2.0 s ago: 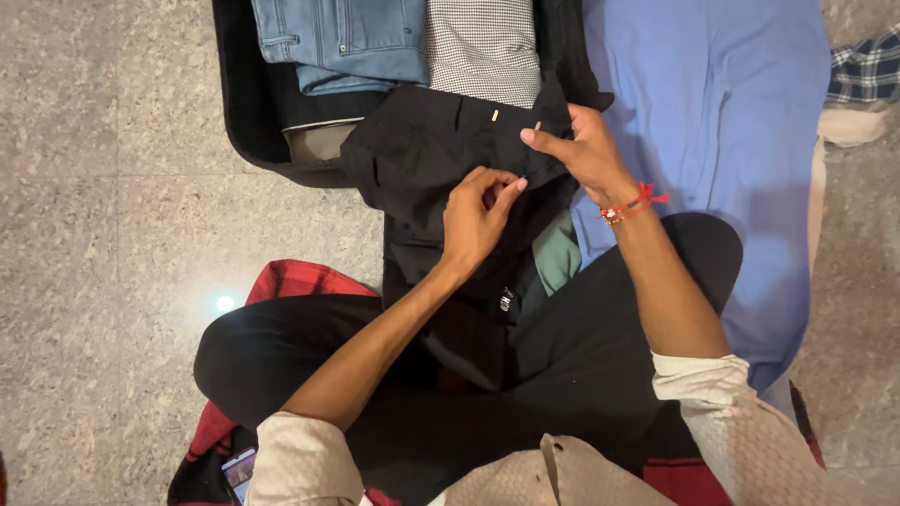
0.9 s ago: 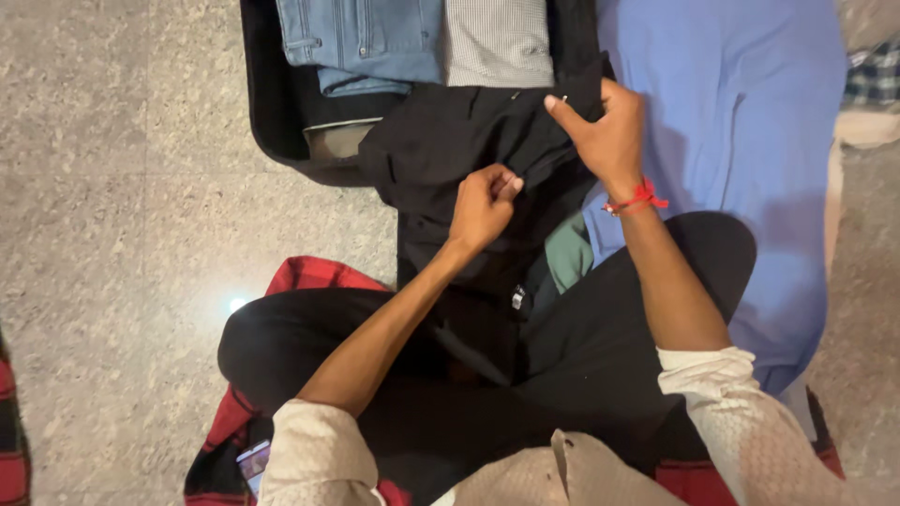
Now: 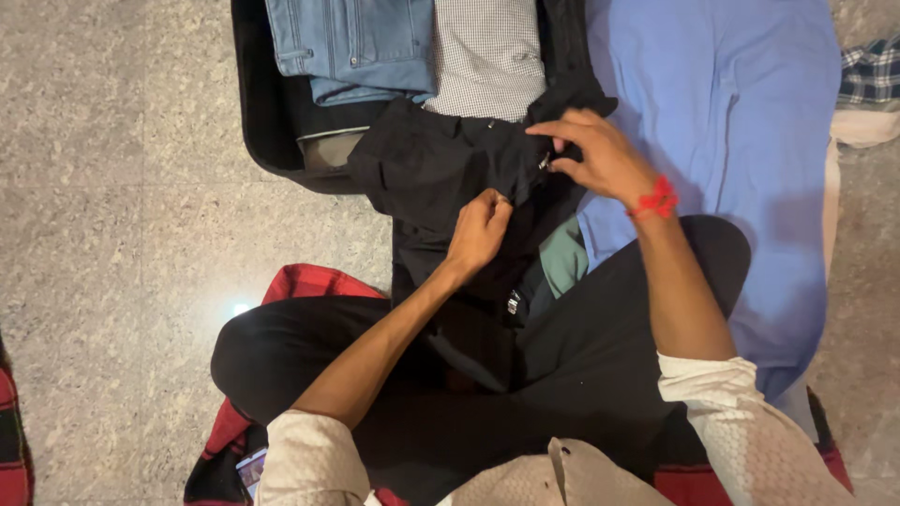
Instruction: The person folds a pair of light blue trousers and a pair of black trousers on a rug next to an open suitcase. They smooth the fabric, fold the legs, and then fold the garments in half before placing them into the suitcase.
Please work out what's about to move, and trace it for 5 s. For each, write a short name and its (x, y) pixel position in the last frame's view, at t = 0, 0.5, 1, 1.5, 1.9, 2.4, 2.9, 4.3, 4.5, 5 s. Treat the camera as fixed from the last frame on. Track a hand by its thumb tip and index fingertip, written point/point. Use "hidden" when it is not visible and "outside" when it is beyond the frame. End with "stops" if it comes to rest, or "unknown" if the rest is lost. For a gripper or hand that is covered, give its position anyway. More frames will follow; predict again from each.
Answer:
black trousers: (457, 222) (459, 232) (465, 232) (461, 235) (462, 232) (466, 232) (465, 232) (461, 237) stops
left hand: (503, 201)/(503, 209) (499, 200)/(495, 210) (507, 212)/(502, 222) (501, 209)/(494, 218) (504, 218)/(499, 223) (503, 205)/(498, 218) (520, 221)/(513, 231) (513, 212)/(510, 225) (510, 207)/(504, 223) (517, 218)/(518, 230)
right hand: (552, 173)/(530, 130) (543, 144)/(566, 153) (512, 157)/(527, 130) (514, 166)/(525, 145) (508, 168)/(518, 150) (537, 138)/(546, 129) (559, 111)/(589, 80) (534, 190)/(529, 187) (540, 205)/(524, 200) (567, 142)/(565, 132)

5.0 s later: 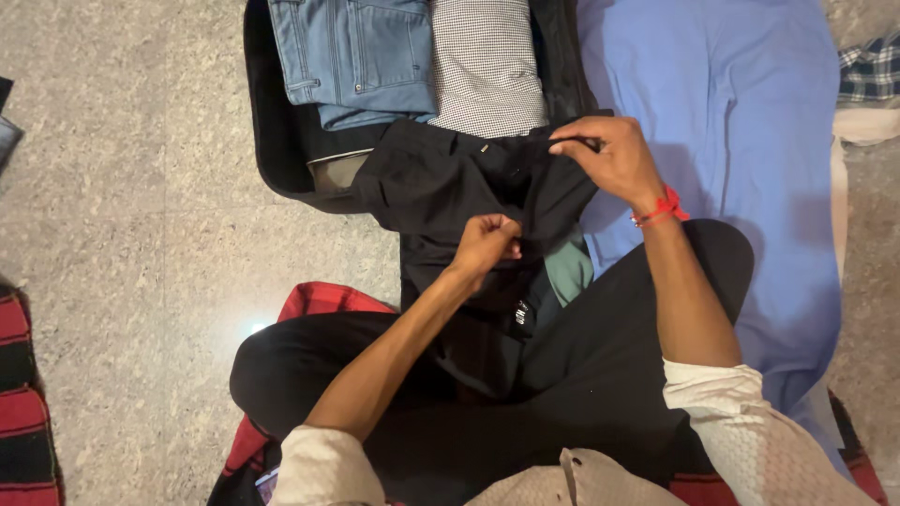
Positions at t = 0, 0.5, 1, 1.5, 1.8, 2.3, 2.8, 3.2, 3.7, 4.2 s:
black trousers: (467, 245) (467, 242) (462, 240) (472, 234) (474, 234) (469, 236) (470, 235) (471, 236) (465, 230) (470, 225)
left hand: (518, 221)/(519, 233) (528, 237)/(527, 247) (528, 233)/(523, 247) (518, 238)/(514, 248) (517, 240)/(511, 245) (502, 256)/(489, 236) (525, 246)/(512, 252) (522, 234)/(512, 249) (504, 245)/(496, 266) (537, 244)/(515, 259)
right hand: (561, 145)/(558, 135) (550, 160)/(548, 148) (524, 170)/(525, 155) (565, 127)/(573, 124) (559, 138)/(563, 132) (575, 160)/(571, 123) (582, 138)/(582, 110) (577, 141)/(576, 118) (544, 124)/(548, 116) (554, 137)/(562, 118)

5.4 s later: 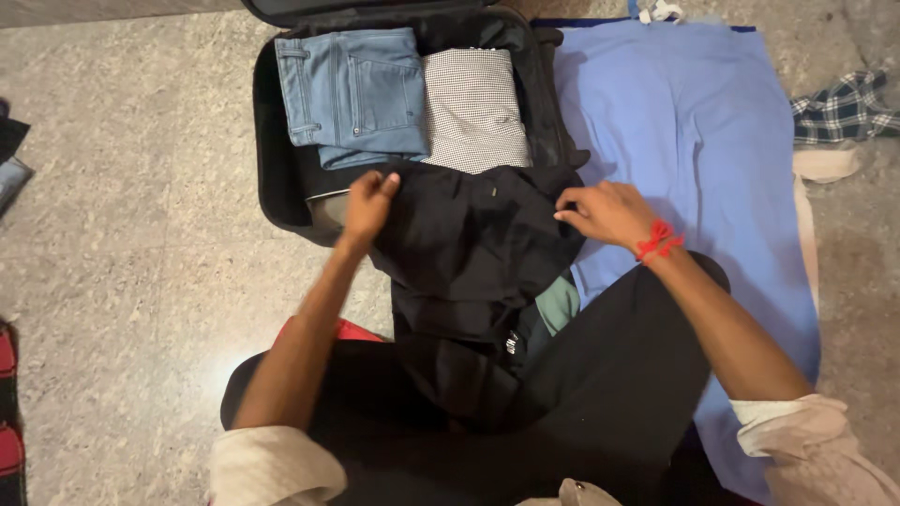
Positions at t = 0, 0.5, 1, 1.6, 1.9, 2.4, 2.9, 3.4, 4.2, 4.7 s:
black trousers: (470, 275) (460, 276) (461, 267) (455, 261) (459, 265) (450, 273) (450, 277) (459, 281) (459, 278) (454, 274)
left hand: (395, 175)/(385, 187) (364, 187)/(368, 179) (353, 173)/(348, 166) (330, 156)/(340, 159) (357, 168)/(364, 168) (348, 181)/(343, 179) (350, 181)/(336, 176) (439, 209)/(437, 170) (432, 170)/(411, 160) (360, 209)/(344, 210)
right hand: (559, 217)/(563, 207) (554, 239)/(551, 223) (567, 230)/(573, 231) (592, 168)/(604, 132) (550, 197)/(558, 144) (563, 190)/(565, 173) (540, 213)/(532, 176) (538, 216)/(533, 194) (560, 196)/(569, 172) (565, 183)/(605, 159)

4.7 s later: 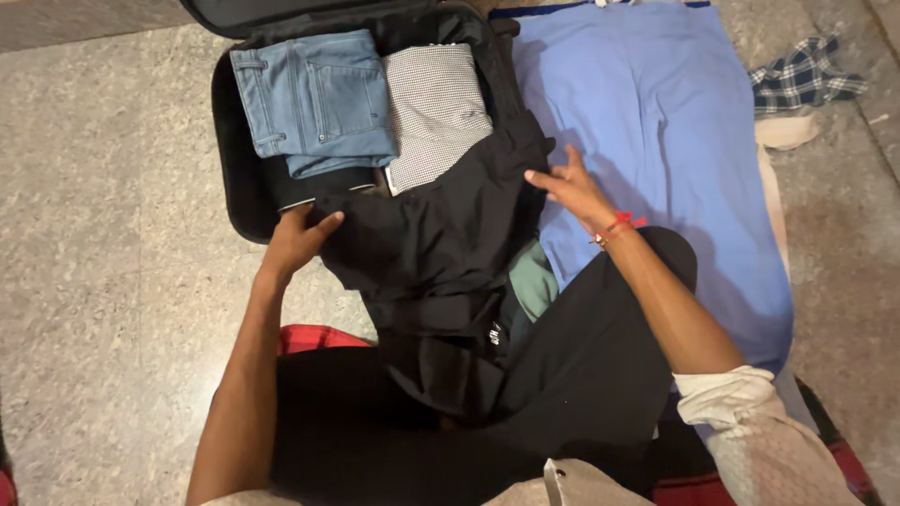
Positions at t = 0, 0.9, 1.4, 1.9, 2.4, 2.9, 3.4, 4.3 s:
left hand: (336, 217)/(321, 219) (329, 211)/(275, 121) (341, 209)/(288, 127) (326, 233)/(299, 257) (350, 247)/(316, 252) (357, 248)/(325, 254) (358, 245)/(328, 253) (347, 237)/(335, 250)
right hand: (537, 176)/(576, 149) (538, 188)/(557, 156) (541, 187)/(559, 156) (533, 190)/(558, 156) (532, 194)/(557, 158) (530, 193)/(560, 151) (527, 195)/(561, 145) (526, 194)/(558, 143)

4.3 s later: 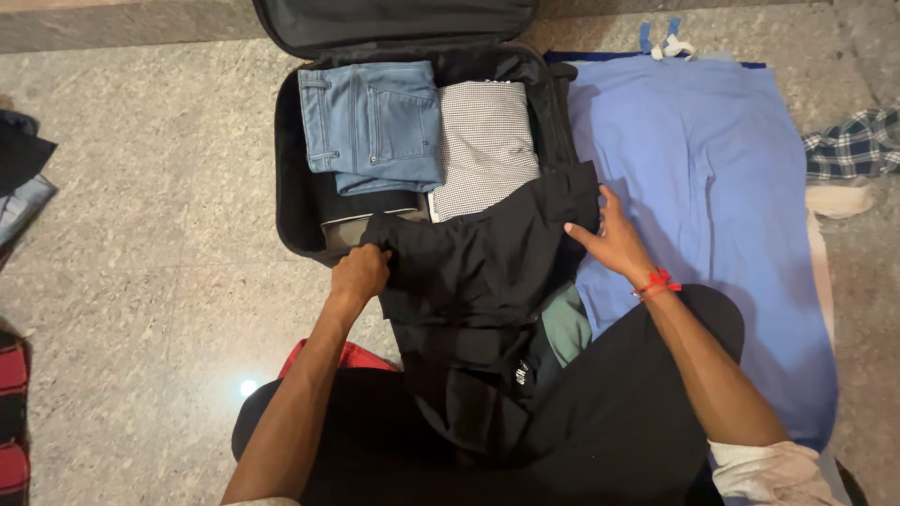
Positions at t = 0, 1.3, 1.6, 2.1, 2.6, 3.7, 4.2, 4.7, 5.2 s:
black trousers: (472, 306) (545, 274) (714, 222) (697, 142) (681, 162) (710, 193) (656, 185) (691, 192) (715, 184)
left hand: (390, 252)/(376, 263) (494, 259)/(493, 222) (632, 81)/(651, 24) (624, 220)/(623, 188) (621, 270)/(611, 268) (790, 437)/(787, 422) (834, 474)/(838, 477) (526, 297)/(517, 289) (543, 290)/(535, 289)
right hand: (571, 229)/(606, 184) (667, 195)/(679, 206) outside (774, 179)/(789, 172) (729, 292)/(724, 285) (883, 428)/(897, 404) (874, 445)/(873, 435) (812, 373)/(866, 369) (682, 349)/(706, 329)

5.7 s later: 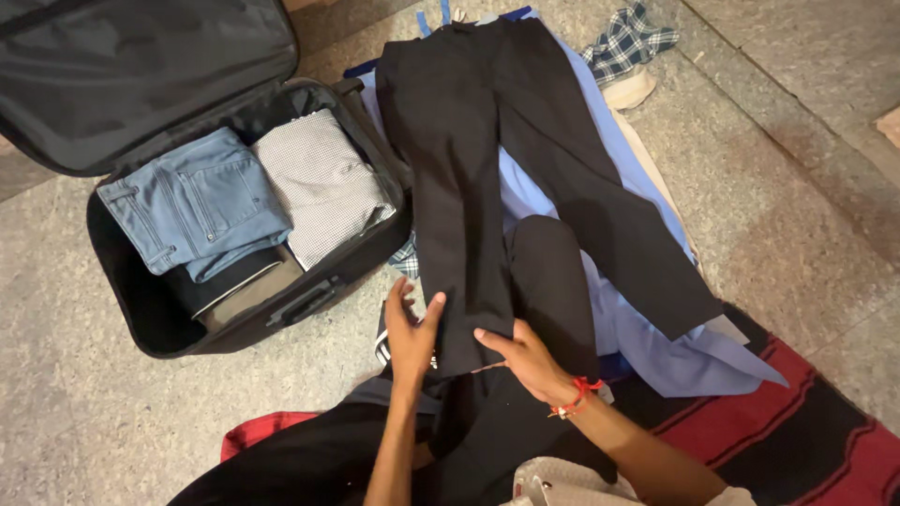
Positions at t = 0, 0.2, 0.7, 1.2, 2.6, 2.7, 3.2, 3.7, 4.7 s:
black trousers: (492, 162) (489, 160) (547, 122) (506, 151) (506, 152) (506, 152) (494, 162) (488, 162) (492, 170)
left hand: (440, 293)/(425, 281) (450, 293)/(459, 293) (491, 134)/(503, 135) (488, 241)/(489, 240) (461, 285)/(466, 298) (473, 251)/(475, 256) (414, 128)/(391, 118) (399, 128)/(394, 132) (389, 130)/(370, 124)
right hand: (479, 333)/(474, 325) (486, 306)/(490, 311) (631, 96)/(614, 76) (566, 229)/(558, 230) (613, 245)/(619, 252) (599, 217)/(603, 220) (553, 137)/(585, 107) (563, 99)/(585, 78) (546, 96)/(554, 77)

